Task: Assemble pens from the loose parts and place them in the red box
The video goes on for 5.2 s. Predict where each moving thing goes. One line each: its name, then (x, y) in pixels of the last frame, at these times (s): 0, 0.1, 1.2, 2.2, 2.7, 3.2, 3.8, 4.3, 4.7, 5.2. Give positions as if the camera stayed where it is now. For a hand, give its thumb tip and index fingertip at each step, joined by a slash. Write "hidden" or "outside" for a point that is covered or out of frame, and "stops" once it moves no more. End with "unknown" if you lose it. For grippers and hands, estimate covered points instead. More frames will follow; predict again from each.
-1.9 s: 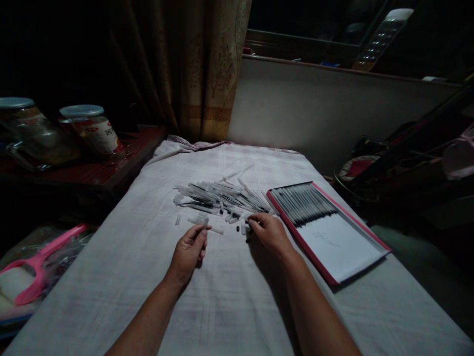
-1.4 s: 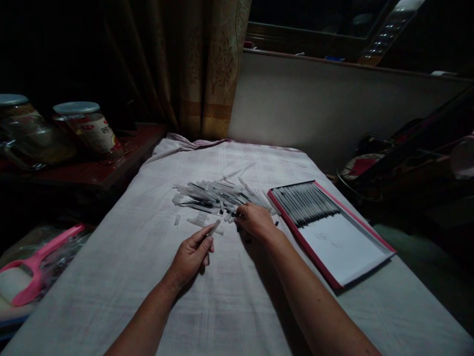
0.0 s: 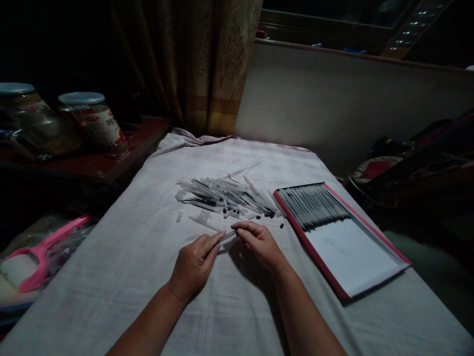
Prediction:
clear gel pen: (225, 236) (226, 236) (227, 240) (228, 241) (227, 240) (230, 242) (235, 246) (239, 251) (244, 248) (264, 228)
left hand: (218, 246)/(227, 232) (218, 246)/(227, 233) (220, 248)/(229, 237) (221, 250)/(228, 238) (220, 249)/(228, 238) (222, 252)/(230, 241) (225, 256)/(233, 245) (231, 261)/(237, 251) (235, 256)/(241, 245) (199, 207)/(204, 204)
right hand: (235, 232)/(231, 229) (236, 232)/(231, 229) (238, 235)/(234, 236) (239, 234)/(237, 240) (238, 238)/(234, 238) (242, 240)/(241, 246) (245, 246)/(240, 244) (248, 255)/(244, 251) (254, 246)/(250, 249) (277, 231)/(271, 228)

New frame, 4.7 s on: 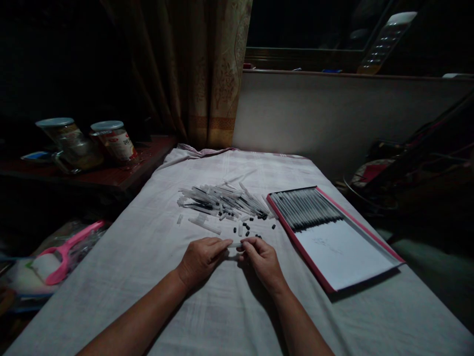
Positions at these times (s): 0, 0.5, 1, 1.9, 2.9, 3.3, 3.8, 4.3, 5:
clear gel pen: (235, 244) (253, 226) (260, 223) (252, 230) (229, 236) (229, 246) (227, 247) (305, 204) (291, 199)
clear pen cap: hidden hidden hidden (181, 201) (208, 235) (214, 244) (215, 246) (296, 191) hidden
left hand: (227, 252)/(233, 243) (197, 210)/(202, 207) (203, 212)/(205, 209) (180, 205)/(182, 202) (212, 238)/(213, 236) (217, 248)/(219, 246) (218, 248)/(220, 249) (214, 241)/(215, 234) (203, 230)/(205, 234)
right hand: (241, 241)/(241, 245) (264, 228)/(261, 227) (270, 227)/(269, 227) (270, 226)/(267, 228) (251, 233)/(249, 236) (243, 248)/(239, 248) (240, 251)/(233, 253) (308, 208)/(306, 208) (296, 205)/(295, 202)

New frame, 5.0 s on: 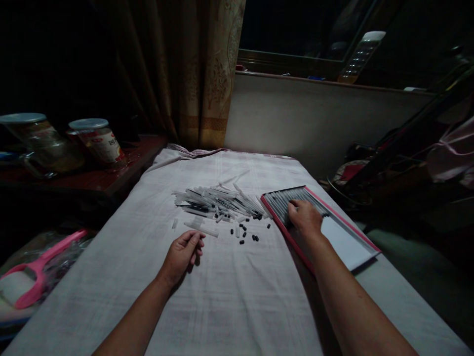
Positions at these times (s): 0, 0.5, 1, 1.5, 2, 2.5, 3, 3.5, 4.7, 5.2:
black ink refill: hidden hidden hidden (209, 232) (190, 225) (207, 231) (212, 240) (205, 245) (186, 234) (187, 235)
translucent pen barrel: hidden hidden hidden hidden hidden (232, 216) (240, 227) (226, 230) (234, 235) (218, 238)
left hand: (202, 235)/(203, 238) (196, 232)/(198, 239) (197, 232)/(200, 239) (202, 240)/(206, 234) (192, 232)/(196, 230) (202, 240)/(207, 235) (209, 246)/(215, 241) (203, 237)/(204, 227) (195, 235)/(195, 235) (196, 236)/(196, 236)
right hand: (289, 205)/(287, 202) (235, 214)/(234, 212) (238, 212)/(238, 214) (214, 226)/(211, 231) (207, 205)/(209, 206) (222, 220)/(223, 221) (223, 234)/(227, 233) (219, 240)/(221, 238) (235, 229)/(235, 231) (226, 233)/(227, 236)

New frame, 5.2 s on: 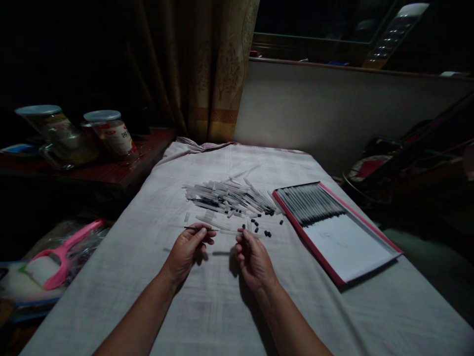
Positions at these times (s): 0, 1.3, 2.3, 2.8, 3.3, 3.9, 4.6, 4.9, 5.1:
translucent pen barrel: (231, 232) (204, 230) (223, 240) (226, 242) (227, 246) stops
black end plug: hidden (251, 223) (230, 239) (230, 241) (231, 246) (230, 246) hidden hidden hidden
left hand: (210, 230)/(210, 229) (207, 235)/(213, 225) (220, 246)/(225, 238) (222, 249)/(226, 242) (225, 252)/(229, 246) stops
right hand: (240, 229)/(240, 231) (255, 226)/(250, 223) (231, 240)/(233, 238) (231, 245)/(229, 242) (234, 245)/(234, 255) (234, 248)/(231, 251) (234, 248)/(230, 250) (233, 247)/(233, 256) (233, 245)/(236, 260)

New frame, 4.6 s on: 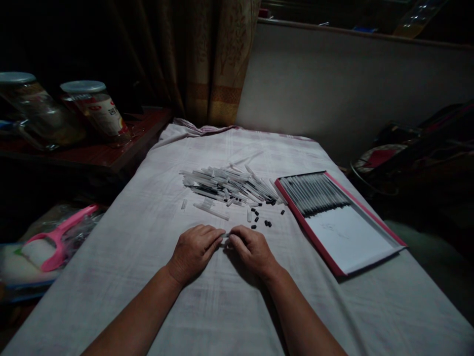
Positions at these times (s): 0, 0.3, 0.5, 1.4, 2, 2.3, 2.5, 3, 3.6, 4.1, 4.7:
translucent pen barrel: (225, 235) (226, 236) (227, 235) (207, 221) (201, 214) (205, 217) (207, 222) (217, 231) (219, 236) (218, 233) (320, 182)
clear pen cap: hidden hidden hidden hidden hidden (227, 197) (238, 196) (236, 220) (228, 233) (225, 230) (320, 160)
left hand: (222, 240)/(225, 235) (222, 241)/(226, 237) (223, 241)/(228, 234) (212, 219)/(212, 216) (199, 222)/(202, 219) (202, 225)/(206, 224) (204, 230)/(206, 227) (210, 239)/(214, 234) (211, 243)/(215, 239) (211, 241)/(215, 238) (209, 234)/(212, 233)
right hand: (231, 237)/(228, 238) (231, 236)/(230, 245) (231, 234)/(234, 249) (229, 230)/(228, 246) (236, 209)/(229, 205) (232, 202)/(229, 202) (233, 204)/(232, 197) (237, 219)/(239, 218) (231, 236)/(229, 242) (225, 231)/(226, 236) (312, 168)/(310, 173)

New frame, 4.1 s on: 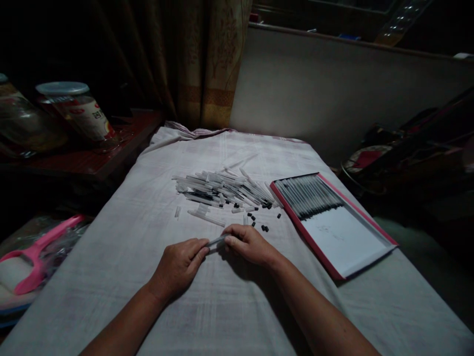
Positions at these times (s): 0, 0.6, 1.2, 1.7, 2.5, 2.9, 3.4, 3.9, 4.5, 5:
translucent pen barrel: (215, 242) (315, 185) (305, 189) hidden hidden hidden hidden hidden hidden hidden
clear pen cap: (221, 239) (314, 163) hidden hidden hidden hidden hidden hidden hidden hidden
black ink refill: hidden hidden hidden (257, 198) (260, 189) (267, 210) (248, 222) hidden hidden hidden
translucent pen barrel: (206, 219) (206, 219) (206, 219) (206, 219) (206, 219) (210, 221) (211, 231) (212, 231) (213, 234) (219, 237)
black end plug: hidden hidden hidden hidden hidden hidden hidden hidden (249, 230) (229, 234)
left hand: (207, 251)/(212, 248) (205, 243)/(208, 242) (205, 241)/(208, 242) (204, 240)/(207, 243) (204, 240)/(207, 241) (210, 224)/(214, 220) (208, 234)/(211, 228) (208, 236)/(210, 231) (210, 241)/(212, 233) (213, 244)/(218, 235)
right hand: (222, 240)/(223, 245) (307, 172)/(304, 176) (300, 184)/(299, 186) (259, 202)/(256, 201) (262, 205)/(258, 202) (269, 210)/(266, 199) (278, 205)/(267, 209) (242, 227)/(235, 216) (252, 234)/(247, 234) (232, 237)/(228, 235)

